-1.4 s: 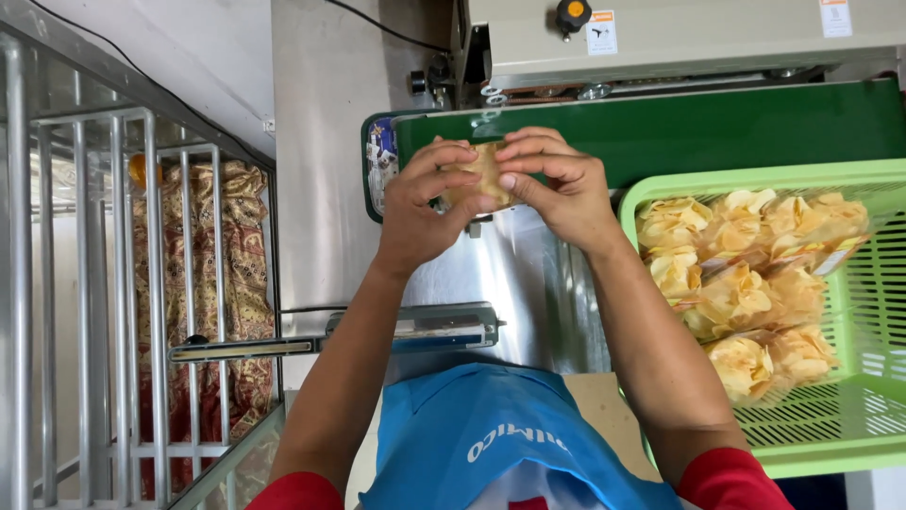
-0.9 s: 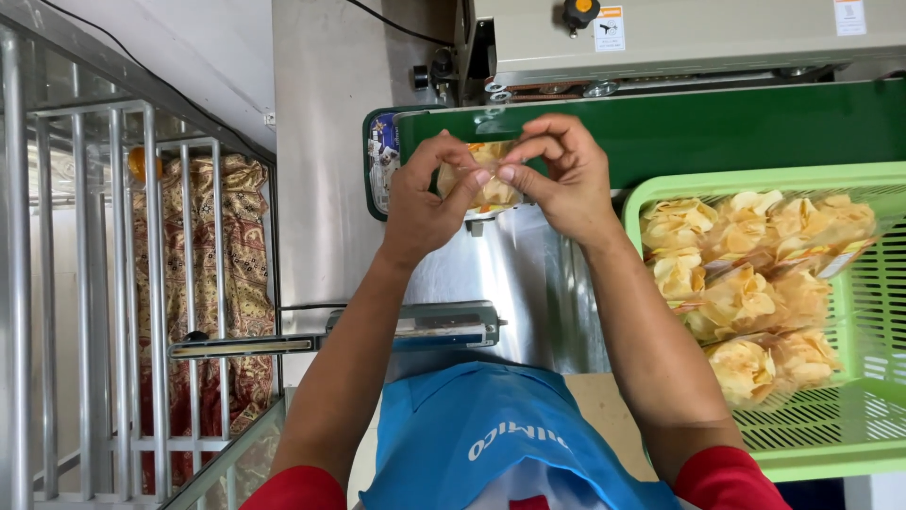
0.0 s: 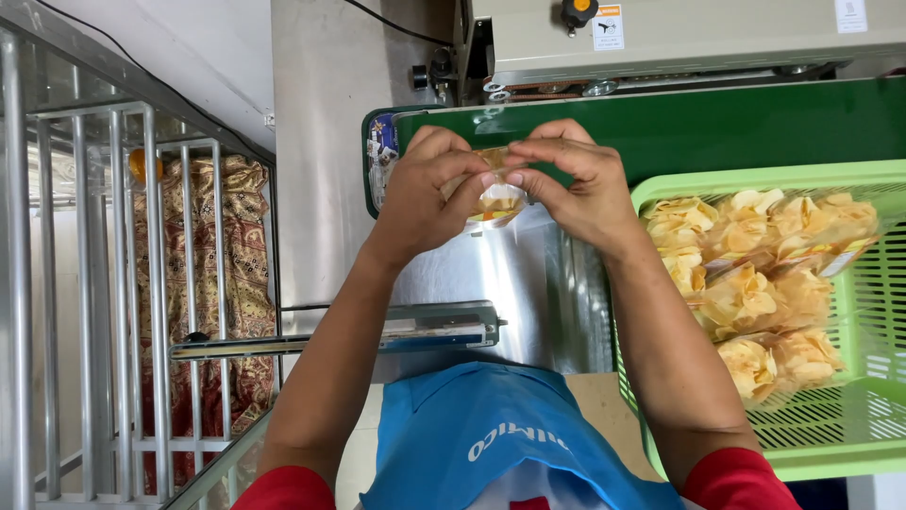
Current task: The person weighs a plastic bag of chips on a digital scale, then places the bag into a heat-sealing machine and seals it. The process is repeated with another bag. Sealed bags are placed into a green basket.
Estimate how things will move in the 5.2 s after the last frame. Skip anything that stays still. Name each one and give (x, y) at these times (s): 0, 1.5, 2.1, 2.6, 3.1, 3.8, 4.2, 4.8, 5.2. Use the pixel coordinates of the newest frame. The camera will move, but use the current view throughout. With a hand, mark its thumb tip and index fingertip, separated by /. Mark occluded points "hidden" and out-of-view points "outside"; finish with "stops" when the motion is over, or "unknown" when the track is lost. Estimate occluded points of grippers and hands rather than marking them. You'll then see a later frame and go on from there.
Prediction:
small clear chip bag with orange label: (490, 187) (487, 201) (458, 302) (421, 274) (401, 267) (396, 274) (395, 282) stops
left hand: (488, 174)/(490, 172) (474, 186)/(471, 180) (439, 268)/(441, 263) (416, 309)/(414, 310) (395, 306)/(393, 312) (390, 328)/(390, 329) (390, 342)/(385, 340) (379, 362)/(379, 353) (391, 372)/(392, 346)
right hand: (505, 176)/(507, 153) (515, 183)/(517, 181) (475, 272)/(475, 271) (445, 316)/(442, 317) (423, 317)/(420, 322) (416, 335)/(410, 335) (415, 343)/(410, 341) stops

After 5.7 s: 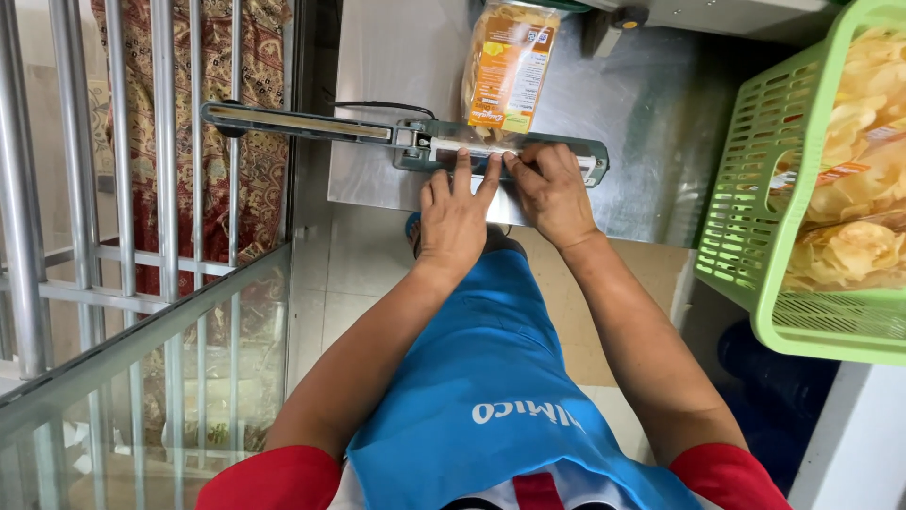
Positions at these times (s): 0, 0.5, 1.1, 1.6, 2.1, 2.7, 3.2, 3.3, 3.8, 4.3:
small clear chip bag with orange label: (510, 71) (511, 67) (519, 44) (511, 63) (508, 65) (510, 64) (511, 63) (510, 63) (507, 65) (502, 63)
blue-grey hand heat sealer with lever arm: (406, 140) (406, 140) (390, 106) (500, 147) stops
left hand: (474, 196)/(497, 158) (469, 199)/(475, 187) (464, 199)/(490, 173) (478, 207)/(499, 163) stops
right hand: (511, 165)/(507, 161) (401, 145)/(393, 127) (381, 138)/(366, 74) (573, 111)/(594, 129) (579, 113)/(583, 125) (582, 111)/(577, 120) (588, 110)/(580, 125) (589, 110)/(580, 126) (595, 108)/(583, 124) (624, 109)/(614, 110)

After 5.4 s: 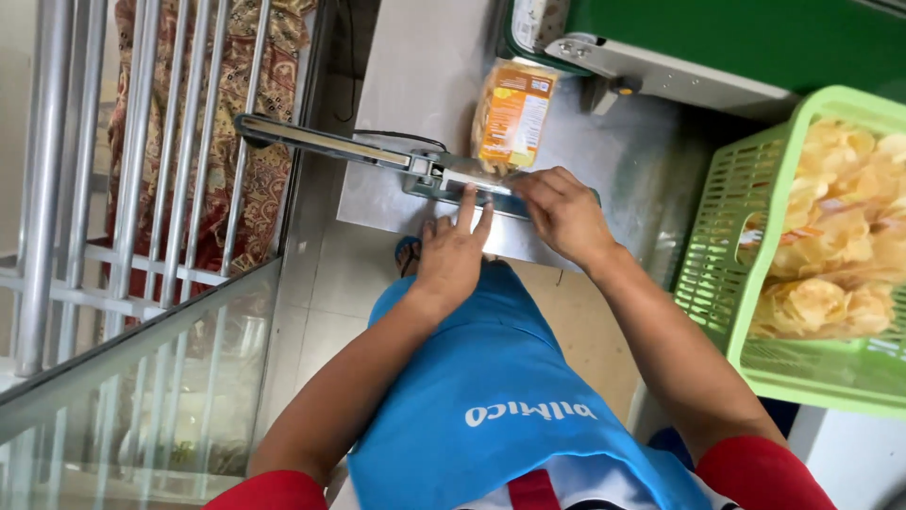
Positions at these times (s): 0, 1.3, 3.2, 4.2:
small clear chip bag with orange label: (514, 118) (517, 82) hidden hidden
left hand: (477, 256)/(488, 211) (532, 95)/(512, 74) unknown
right hand: (518, 194)/(509, 188) (552, 172)/(538, 163) (502, 323)/(493, 306) outside

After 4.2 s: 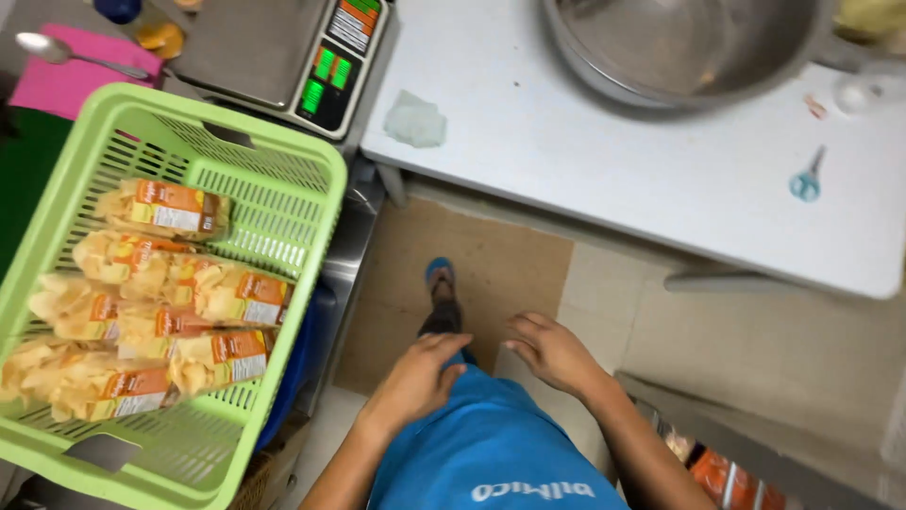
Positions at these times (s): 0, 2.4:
empty yellow plastic bag: (873, 18) outside
left hand: (461, 366)/(472, 335) outside
right hand: (508, 342)/(503, 323) outside

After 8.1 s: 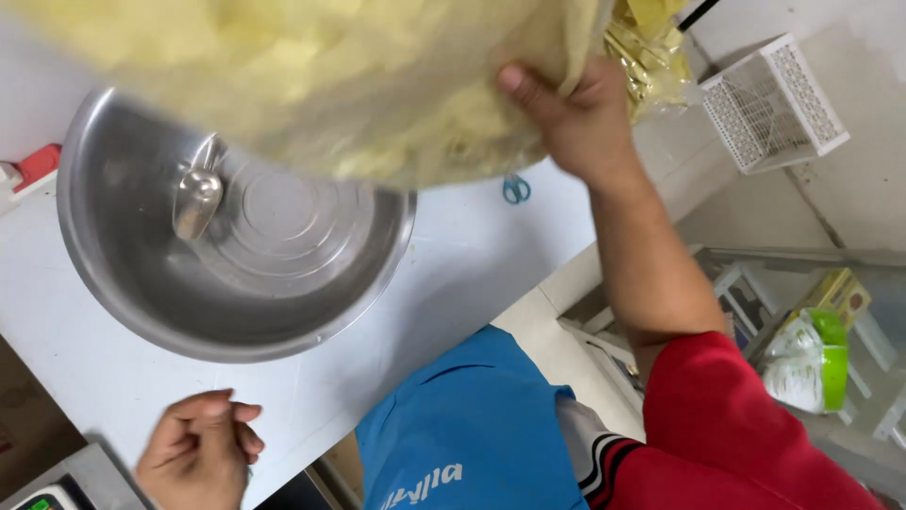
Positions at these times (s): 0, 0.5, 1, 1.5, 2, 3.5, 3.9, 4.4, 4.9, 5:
large yellow bag full of chips: (354, 78) (392, 18) outside (403, 44) hidden hidden hidden hidden hidden hidden
left hand: (229, 394)/(229, 394) (386, 422)/(373, 416) (384, 471)/(404, 457) (416, 479)/(428, 463) outside outside outside outside outside outside

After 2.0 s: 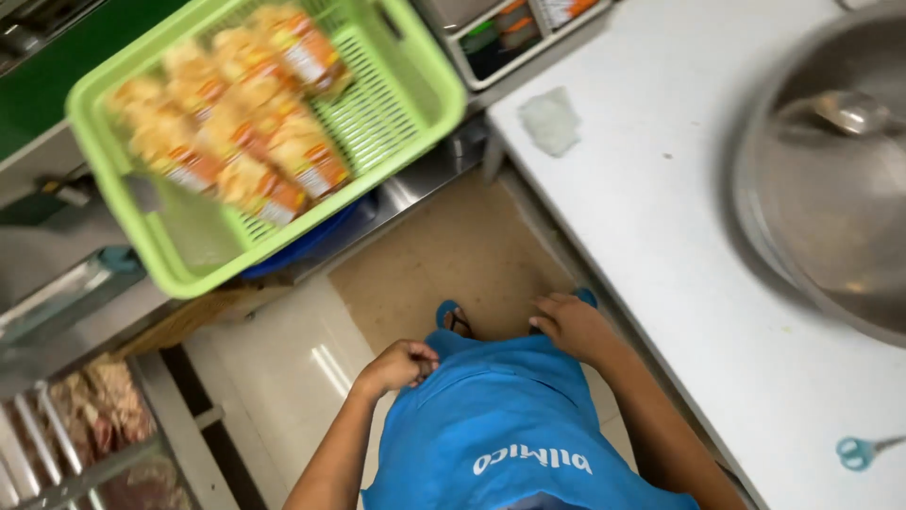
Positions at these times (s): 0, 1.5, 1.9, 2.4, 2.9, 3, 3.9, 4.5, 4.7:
small clear chip bag with orange label: (173, 153) (37, 165) outside outside outside outside outside outside outside
left hand: (437, 368)/(437, 360) (38, 200)/outside outside outside outside outside outside outside outside
right hand: (532, 317)/(527, 303) outside outside outside outside outside outside outside outside

